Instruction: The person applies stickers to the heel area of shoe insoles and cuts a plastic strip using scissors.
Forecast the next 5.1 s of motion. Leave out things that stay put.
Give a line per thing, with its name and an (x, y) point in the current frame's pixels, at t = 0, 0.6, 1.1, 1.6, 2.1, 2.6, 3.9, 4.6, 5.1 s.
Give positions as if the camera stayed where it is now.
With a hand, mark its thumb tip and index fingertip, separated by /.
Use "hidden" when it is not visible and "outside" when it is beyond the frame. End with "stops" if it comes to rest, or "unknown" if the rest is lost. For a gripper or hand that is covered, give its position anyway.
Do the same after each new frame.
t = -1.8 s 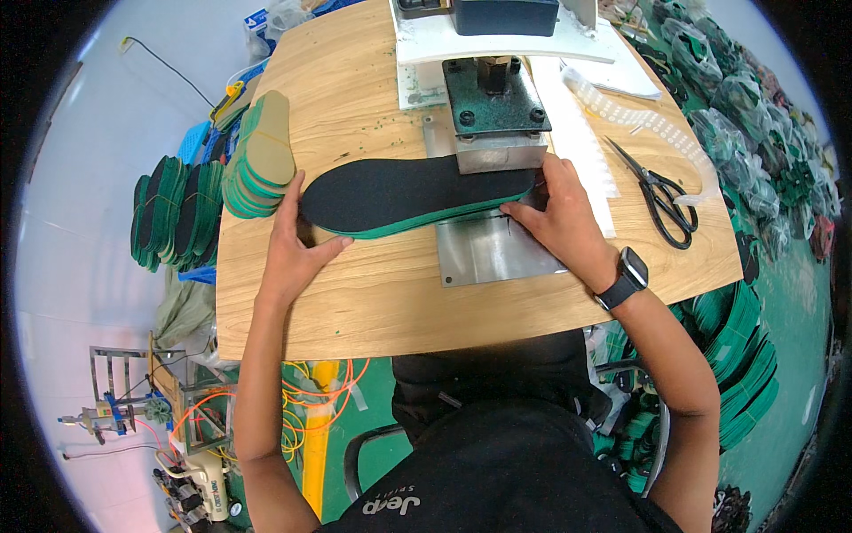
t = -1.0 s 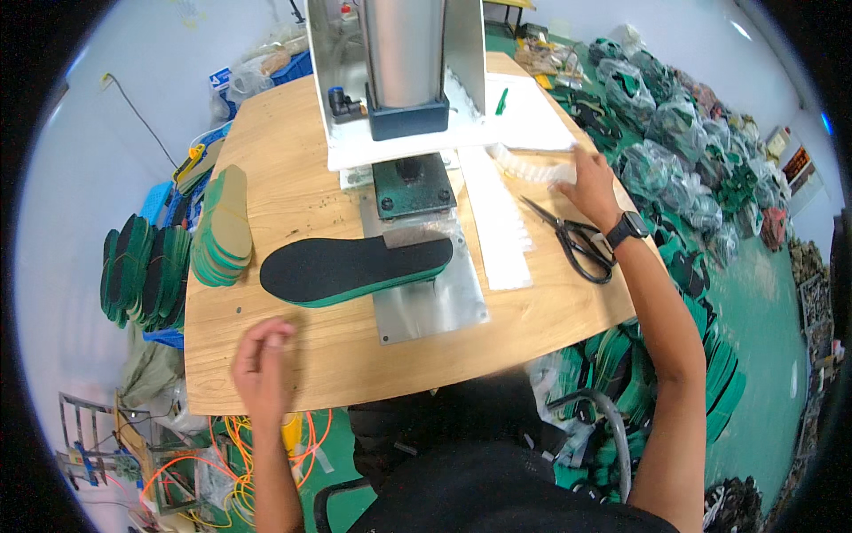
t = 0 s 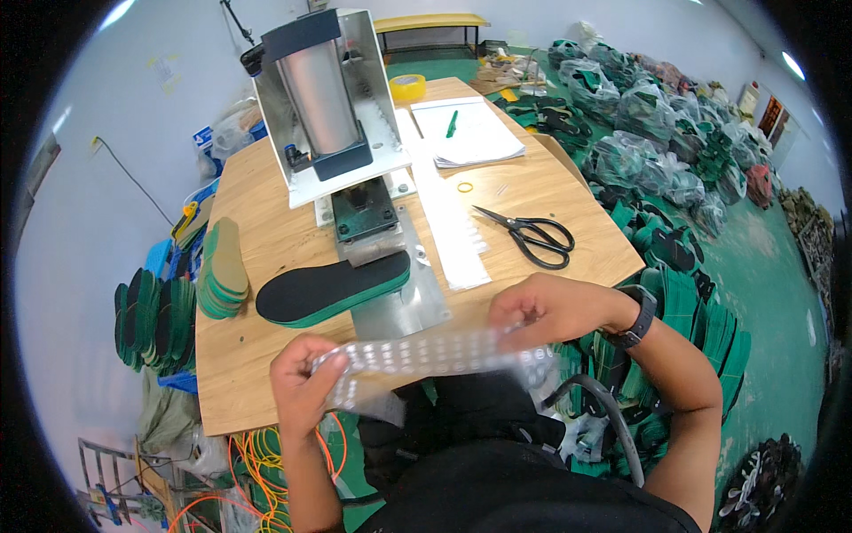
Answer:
clear plastic sticker strip: (426, 354) (420, 395) (354, 410) (359, 398) (350, 382) (340, 391) (423, 402) (381, 398) (351, 376)
black scissors: (528, 233) (528, 233) (528, 233) (513, 228) (553, 242) (464, 410) (551, 253) (529, 222) (529, 222)
left hand: (343, 358)/(336, 351) (364, 434)/(370, 398) (364, 432)/(366, 424) (348, 416)/(354, 409) (350, 393)/(357, 389) (345, 400)/(347, 396) (427, 432)/(425, 424) (349, 392)/(378, 372) (347, 383)/(339, 378)
right hand: (506, 352)/(498, 343) (505, 382)/(478, 317) (361, 422)/(365, 414) (514, 247)/(516, 226) (546, 260)/(558, 219) (475, 452)/(436, 394) (545, 270)/(548, 244) (399, 382)/(392, 387) (387, 424)/(378, 379)

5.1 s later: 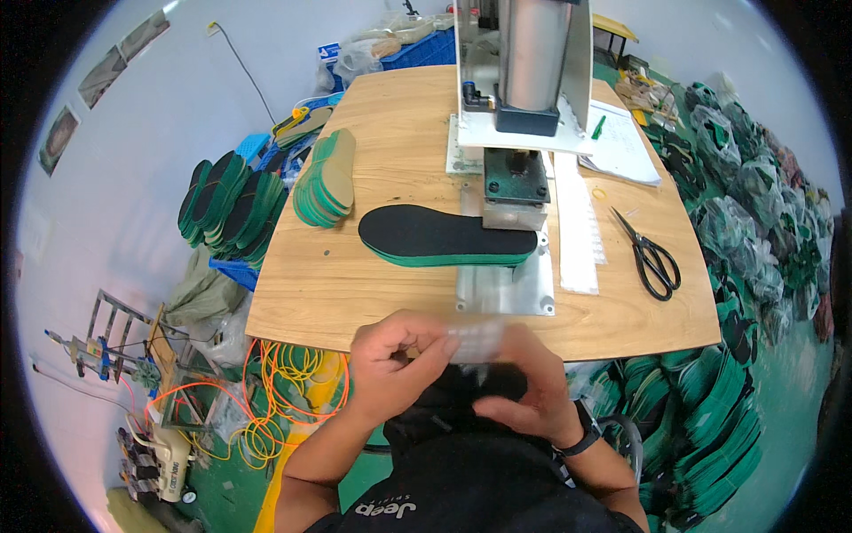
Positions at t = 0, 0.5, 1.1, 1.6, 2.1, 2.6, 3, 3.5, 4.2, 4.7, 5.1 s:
clear plastic sticker strip: (474, 341) (493, 345) (509, 289) (510, 288) (514, 287) (506, 287) (528, 287) (546, 302) (513, 291) (508, 298) (516, 296)
left hand: (450, 342)/(443, 335) (451, 308)/(452, 293) (462, 267)/(459, 214) (464, 269)/(455, 221) (464, 271)/(456, 220) (468, 264)/(458, 214) (464, 267)/(457, 217) (444, 239)/(459, 217) (424, 211)/(424, 215) (457, 247)/(451, 207) (453, 255)/(447, 209)
right hand: (473, 399)/(484, 350) (510, 334)/(503, 347) (521, 265)/(518, 285) (522, 259)/(519, 280) (524, 258)/(520, 276) (528, 256)/(522, 282) (537, 295)/(532, 311) (574, 263)/(562, 271) (524, 264)/(518, 279) (519, 263)/(513, 281) (533, 263)/(523, 275)

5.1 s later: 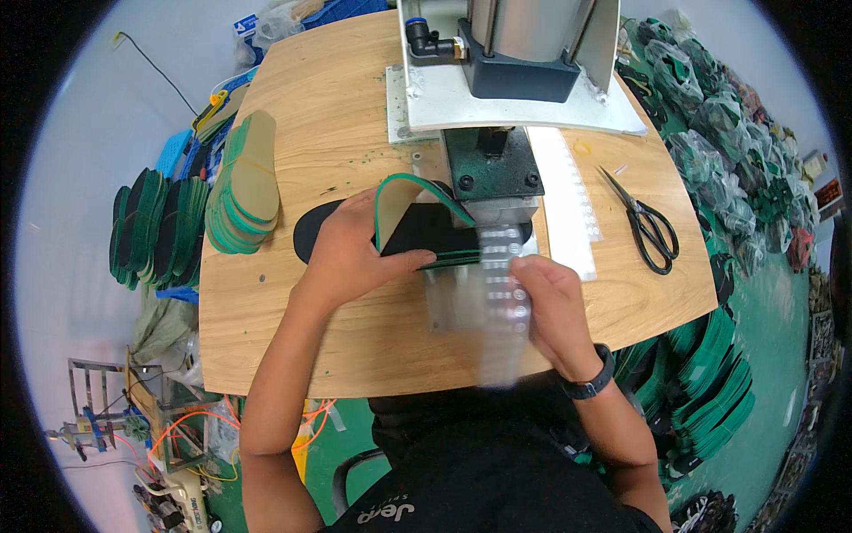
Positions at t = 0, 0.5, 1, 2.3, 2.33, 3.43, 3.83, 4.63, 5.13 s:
stack of black and green insoles: (410, 232) (399, 236) (400, 234) (386, 236) (385, 237) (404, 231) (390, 235) (412, 231) (399, 230)
clear plastic sticker strip: (503, 302) (502, 298) (499, 297) (491, 306) (490, 306) (538, 311) (497, 305) (496, 311) (529, 305)
left hand: (415, 259)/(398, 199) (361, 212)/(366, 212) (364, 217)/(369, 216) (364, 217)/(364, 221) (364, 217)/(364, 219) (397, 244)/(393, 215) (361, 216)/(358, 224) (413, 267)/(410, 197) (380, 232)/(378, 214)
right hand: (520, 259)/(509, 274) (511, 258)/(500, 273) (507, 252)/(503, 278) (497, 262)/(493, 282) (496, 261)/(493, 282) (559, 254)/(545, 267) (504, 254)/(497, 280) (501, 252)/(495, 280) (546, 250)/(529, 259)

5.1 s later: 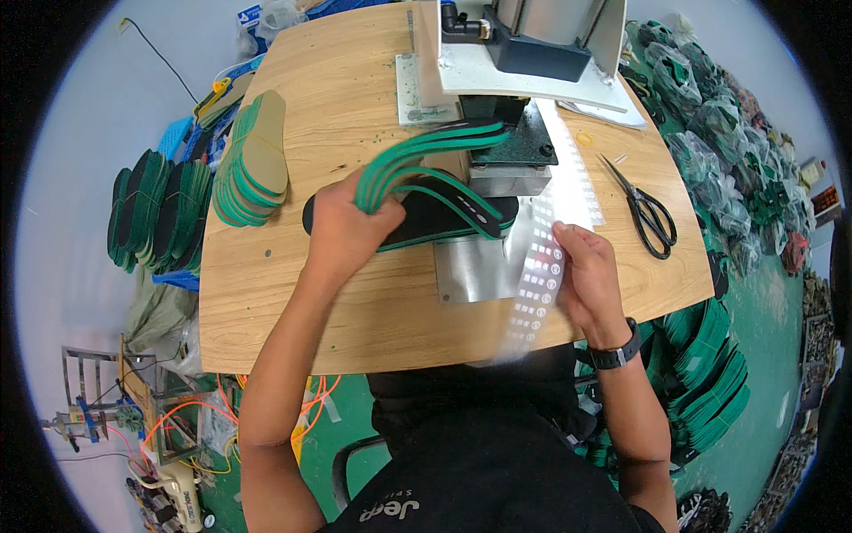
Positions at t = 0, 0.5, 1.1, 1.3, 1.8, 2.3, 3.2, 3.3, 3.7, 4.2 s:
stack of black and green insoles: (410, 203) (394, 201) (396, 205) (397, 206) (415, 206) (394, 200) (403, 202) (410, 209) (406, 207) (388, 205)
clear plastic sticker strip: (537, 280) (501, 279) (500, 279) (502, 284) (502, 287) (501, 279) (498, 289) (496, 289) (519, 286) (497, 281)
left hand: (391, 204)/(390, 187) (366, 189)/(367, 185) (374, 199)/(375, 194) (376, 198)/(374, 191) (417, 237)/(411, 170) (372, 199)/(371, 186) (392, 221)/(379, 174) (406, 240)/(397, 171) (401, 234)/(392, 167) (372, 206)/(363, 186)
right hand: (552, 226)/(536, 235) (505, 226)/(501, 244) (502, 226)/(501, 250) (503, 225)/(500, 250) (511, 234)/(510, 254) (512, 235)/(505, 252) (504, 231)/(501, 258) (508, 231)/(502, 258) (538, 234)/(525, 245) (506, 233)/(507, 260)

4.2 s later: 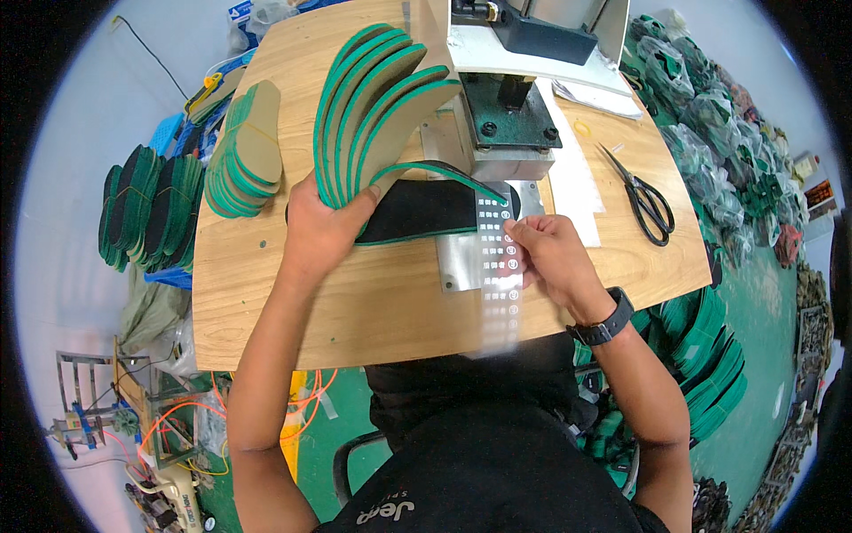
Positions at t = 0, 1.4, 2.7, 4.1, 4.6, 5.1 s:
clear plastic sticker strip: (499, 268) (499, 264) (502, 270) (511, 262) (533, 273) (520, 255)
left hand: (372, 191)/(363, 171) (380, 192)/(369, 180) (363, 188)/(354, 173) (367, 191)/(359, 174) (367, 192)/(361, 154) (369, 194)/(362, 155)
right hand: (508, 220)/(509, 246) (507, 222)/(510, 245) (515, 218)/(510, 235) (527, 215)/(516, 229) (558, 206)/(544, 208) (532, 209)/(520, 217)

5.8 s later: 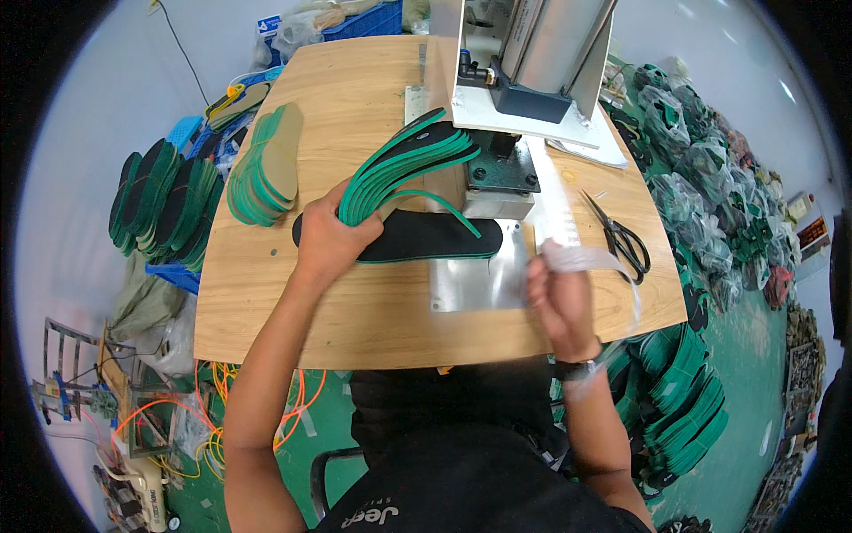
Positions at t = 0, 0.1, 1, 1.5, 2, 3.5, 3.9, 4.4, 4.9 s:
clear plastic sticker strip: (599, 261) (566, 251) (491, 280) (493, 291) (474, 338) (497, 297) (481, 295) (486, 289) (480, 293)
right hand: (546, 253)/(540, 253) (530, 255)/(518, 254) (516, 269)/(518, 285) (511, 298)/(515, 293) (501, 376)/(496, 344) (502, 269)/(500, 273) (486, 264)/(479, 286) (488, 269)/(483, 284) (487, 264)/(487, 283)

